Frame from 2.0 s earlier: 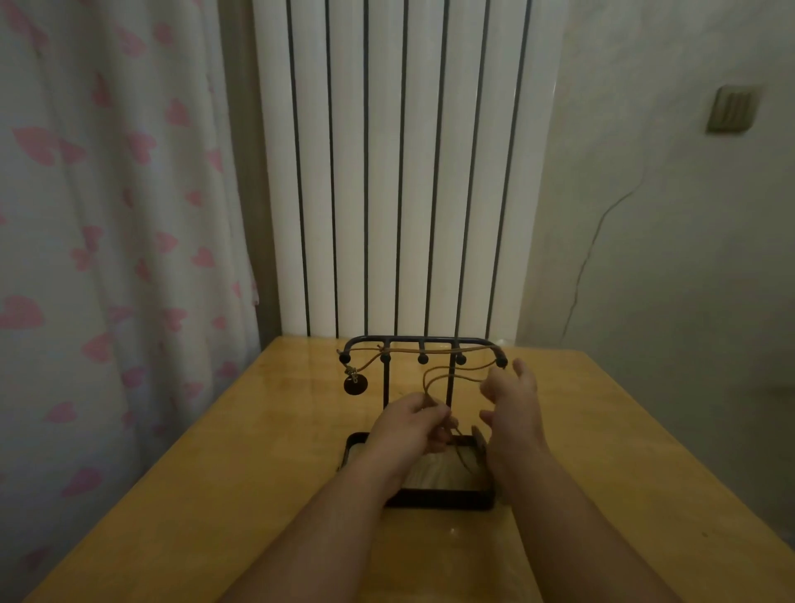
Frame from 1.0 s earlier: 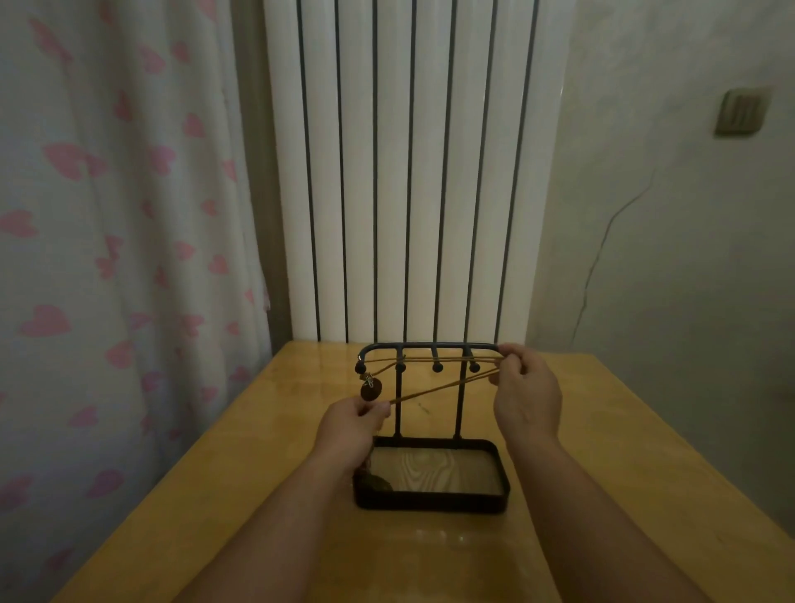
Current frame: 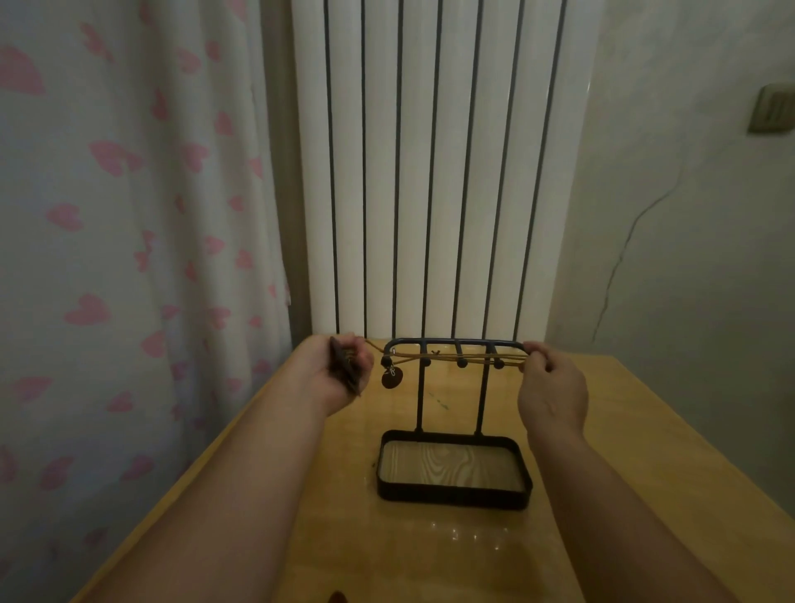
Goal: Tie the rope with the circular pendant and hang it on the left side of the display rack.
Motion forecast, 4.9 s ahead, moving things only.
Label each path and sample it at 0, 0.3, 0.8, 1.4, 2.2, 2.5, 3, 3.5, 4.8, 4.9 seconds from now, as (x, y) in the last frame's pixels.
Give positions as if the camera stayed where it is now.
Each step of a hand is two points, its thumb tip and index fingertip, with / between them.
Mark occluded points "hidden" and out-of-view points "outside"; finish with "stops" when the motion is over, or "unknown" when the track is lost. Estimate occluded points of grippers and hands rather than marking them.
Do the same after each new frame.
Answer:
cord necklace with large circular pendant: (345, 366) (366, 365) (376, 357) (417, 318) (469, 330) (474, 337) (472, 334) (476, 336) (444, 392) (445, 393)
left hand: (362, 339)/(372, 344) (374, 341)/(383, 339) (378, 340)/(386, 334) (382, 337)/(377, 341) (410, 343)/(414, 328) (409, 344)/(416, 327) (421, 345)/(430, 334) (414, 347)/(425, 350) (435, 346)/(430, 339) (439, 351)/(429, 342)
right hand: (540, 350)/(526, 336) (476, 339)/(481, 333) (381, 377)/(375, 336) (427, 320)/(427, 317) (486, 327)/(490, 318) (487, 340)/(492, 331) (488, 335)/(493, 326) (492, 338)/(498, 331) (432, 406)/(427, 406) (432, 406)/(427, 408)

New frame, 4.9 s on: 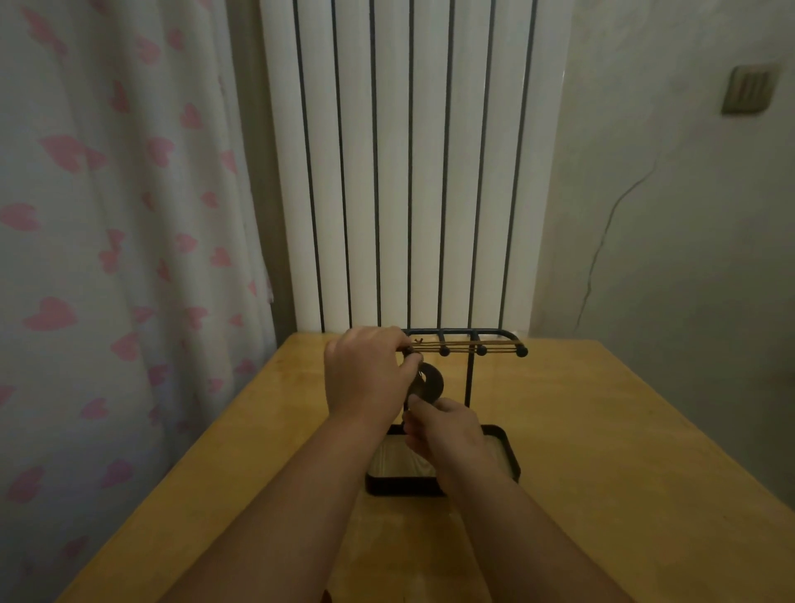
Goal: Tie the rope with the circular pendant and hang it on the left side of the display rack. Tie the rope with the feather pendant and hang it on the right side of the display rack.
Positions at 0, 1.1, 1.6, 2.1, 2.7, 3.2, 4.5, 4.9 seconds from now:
cord necklace with large circular pendant: (426, 383) (411, 370) stops
dark cord necklace with feather pendant: hidden outside outside outside outside (401, 571) (408, 537) (393, 540)
left hand: (418, 341)/(408, 333) (410, 446)/(417, 436) outside outside (490, 596)/(489, 599) (417, 488)/(426, 494) (431, 488)/(450, 486) (415, 491)/(436, 491)
right hand: (413, 397)/(408, 399) (463, 460)/(455, 464) (470, 529)/(460, 525) (474, 516)/(465, 516) (478, 483)/(466, 510) (469, 538)/(452, 541) (478, 490)/(469, 478) (490, 493)/(475, 476)

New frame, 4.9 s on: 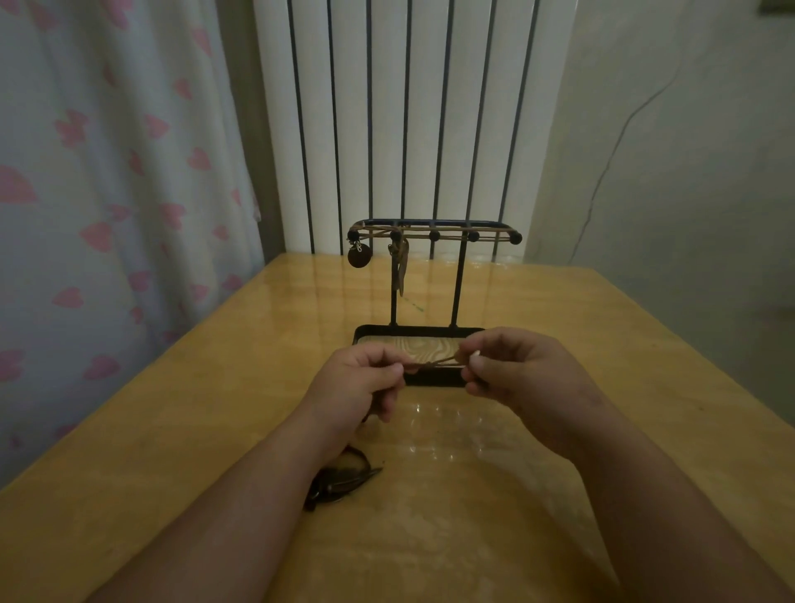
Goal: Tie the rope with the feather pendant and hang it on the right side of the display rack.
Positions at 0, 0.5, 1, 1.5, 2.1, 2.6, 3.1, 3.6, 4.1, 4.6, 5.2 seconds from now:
dark cord necklace with feather pendant: (375, 410) (395, 419) (398, 413) (435, 368) (431, 408) (422, 418) (421, 422) (422, 430) (421, 430) (424, 429) (426, 435)
left hand: (398, 369)/(419, 367) (420, 374)/(439, 364) (426, 369)/(421, 354) (442, 377)/(423, 360) (433, 383)/(423, 360) (435, 367)/(446, 360) (431, 368)/(436, 371) (432, 384)/(433, 388) (429, 381)/(431, 390) (433, 375)/(435, 382) (433, 381)/(430, 390)
right hand: (473, 367)/(459, 352) (463, 355)/(455, 333) (438, 361)/(437, 358) (443, 359)/(441, 366) (438, 374)/(438, 374) (442, 366)/(445, 366) (438, 369)/(437, 368) (432, 384)/(441, 387) stops

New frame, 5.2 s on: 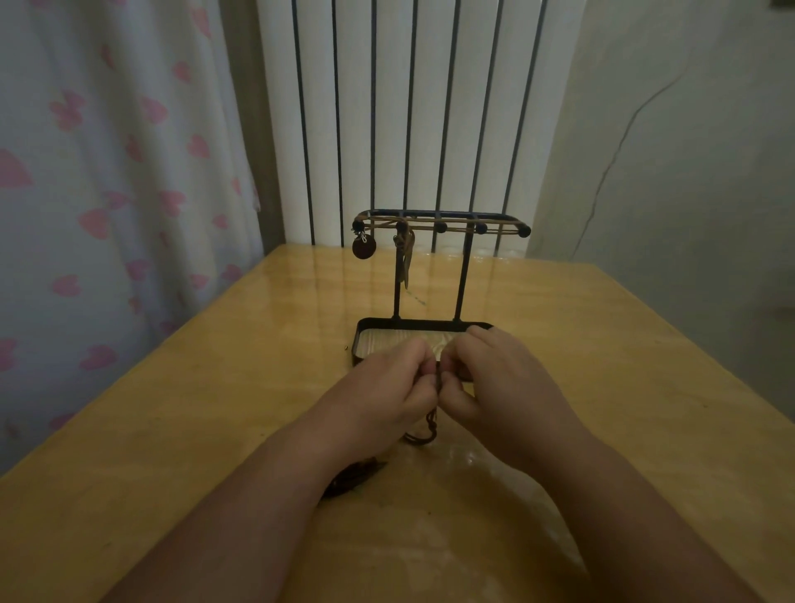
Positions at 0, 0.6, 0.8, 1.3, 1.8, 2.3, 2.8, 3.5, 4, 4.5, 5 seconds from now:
dark cord necklace with feather pendant: (431, 430) (430, 433) (432, 431) (434, 415) (431, 426) (454, 466) (450, 458) (451, 464) (451, 461) (444, 433) (441, 435)
left hand: (438, 375)/(436, 385) (438, 382)/(435, 392) (438, 377)/(437, 389) (444, 366)/(458, 353) (435, 355)/(438, 357) (443, 352)/(448, 369) (423, 340)/(427, 335) (443, 376)/(446, 375) (437, 364)/(445, 367) (440, 373)/(443, 381) (438, 381)/(443, 387)
right hand: (438, 374)/(443, 378) (438, 381)/(447, 391) (440, 378)/(447, 389) (448, 361)/(438, 376) (451, 366)/(439, 372) (454, 373)/(452, 373) (462, 357)/(454, 362) (451, 374)/(446, 378) (446, 365)/(441, 373) (441, 379)/(450, 382) (439, 384)/(449, 386)

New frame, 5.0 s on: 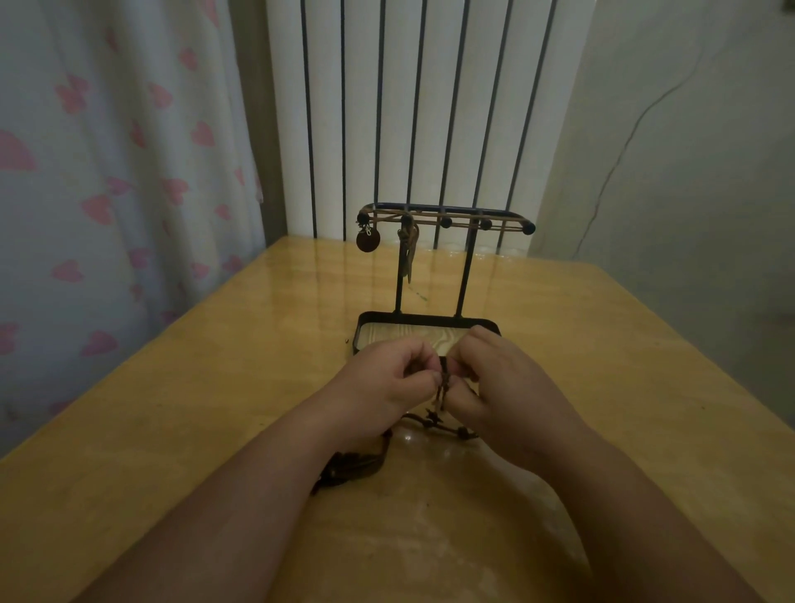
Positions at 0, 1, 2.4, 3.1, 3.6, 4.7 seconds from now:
dark cord necklace with feather pendant: (441, 428) (435, 423) (440, 439) (442, 436) (443, 438) (446, 457)
left hand: (440, 375)/(444, 380) (435, 374)/(438, 381) (429, 362)/(439, 376) (430, 349)/(441, 356) (423, 345)/(436, 357) (431, 357)/(444, 374)
right hand: (441, 378)/(450, 380) (433, 376)/(444, 378) (443, 360)/(439, 367) (443, 347)/(442, 352) (450, 344)/(442, 358) (458, 364)/(441, 345)

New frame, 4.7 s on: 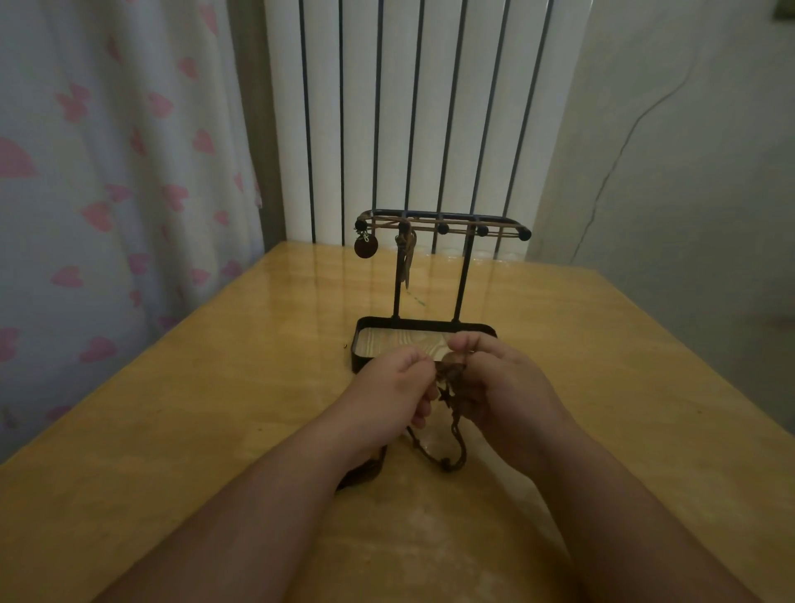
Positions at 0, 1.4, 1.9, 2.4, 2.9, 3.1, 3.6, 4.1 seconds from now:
dark cord necklace with feather pendant: (443, 463) (433, 430) (427, 426) (426, 426) (426, 418) (426, 416) (427, 428) (428, 426)
left hand: (429, 362)/(441, 379) (425, 356)/(441, 368) (424, 369)/(440, 361) (418, 337)/(439, 359) (424, 360)/(437, 357) (424, 357)/(438, 358) (423, 347)/(435, 355) (424, 348)/(440, 345)
right hand: (455, 369)/(438, 351) (449, 368)/(444, 367) (456, 365)/(449, 355) (449, 369)/(446, 360) (458, 353)/(457, 343) (457, 354)/(457, 343) (453, 348)/(432, 347) (466, 342)/(452, 341)

